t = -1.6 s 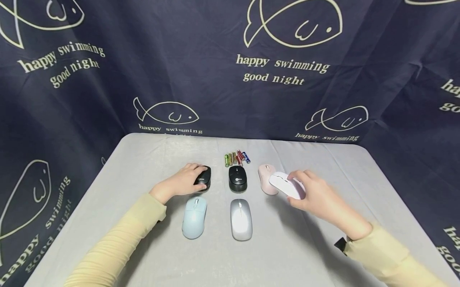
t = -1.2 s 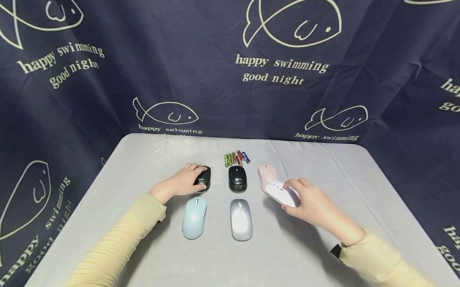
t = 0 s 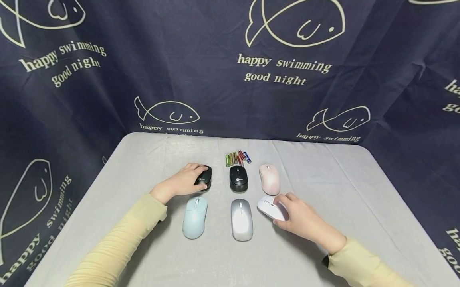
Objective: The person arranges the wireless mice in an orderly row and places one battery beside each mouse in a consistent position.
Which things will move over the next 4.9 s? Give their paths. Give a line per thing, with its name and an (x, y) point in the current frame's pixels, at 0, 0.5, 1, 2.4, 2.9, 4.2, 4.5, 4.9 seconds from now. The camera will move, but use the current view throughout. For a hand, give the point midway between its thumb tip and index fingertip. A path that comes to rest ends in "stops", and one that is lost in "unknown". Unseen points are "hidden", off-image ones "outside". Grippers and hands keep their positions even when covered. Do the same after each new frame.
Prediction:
white wireless mouse: (275, 210) (274, 212) (274, 214) (275, 216) (275, 217) (280, 219) stops
right hand: (280, 213) (279, 216) (278, 218) (268, 211) (269, 210) (275, 206) stops

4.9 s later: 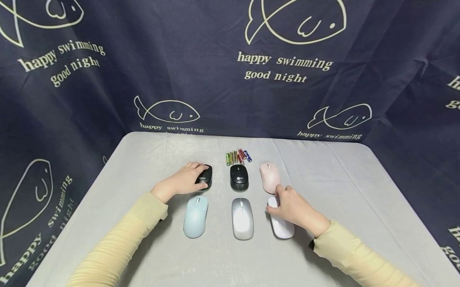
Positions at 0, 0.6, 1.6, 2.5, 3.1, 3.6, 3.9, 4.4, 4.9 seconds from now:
right hand: (277, 205) (277, 206) (277, 204) (264, 181) (249, 168) (242, 160) (238, 157) (235, 154) (232, 156)

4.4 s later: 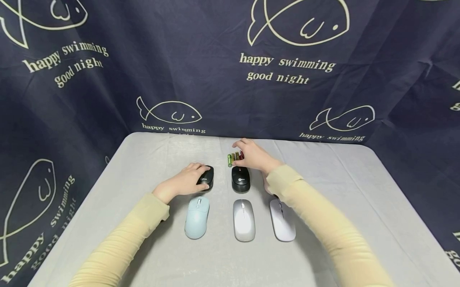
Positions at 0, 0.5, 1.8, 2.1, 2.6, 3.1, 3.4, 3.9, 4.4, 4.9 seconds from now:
green battery: (230, 161) (230, 161) (230, 160) (229, 159) (230, 157) (229, 157) (227, 159) (223, 165) (222, 171) (221, 176)
right hand: (237, 155) (234, 157) (231, 161) (231, 161) (232, 159) (232, 159) (230, 160) (226, 167) (224, 174) (223, 179)

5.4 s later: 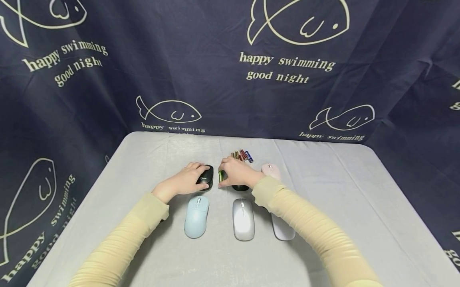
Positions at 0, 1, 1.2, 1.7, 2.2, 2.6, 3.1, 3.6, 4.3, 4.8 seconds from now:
right hand: (223, 179) (223, 181) (222, 180) (225, 172) (229, 166) (232, 161) (234, 157) (235, 159) (235, 159) (236, 156)

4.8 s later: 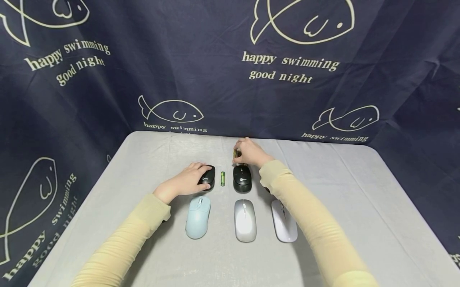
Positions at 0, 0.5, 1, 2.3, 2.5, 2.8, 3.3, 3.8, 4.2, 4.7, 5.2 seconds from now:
gold and green battery: (235, 154) (239, 151) (246, 151) (261, 164) (260, 168) (261, 173) (258, 177) stops
right hand: (238, 156) (242, 153) (249, 153) (264, 167) (264, 170) (265, 175) (261, 179) stops

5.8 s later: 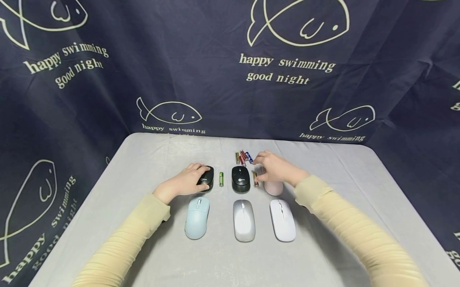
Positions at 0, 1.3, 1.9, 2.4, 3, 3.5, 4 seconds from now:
right hand: (259, 173) (255, 156) stops

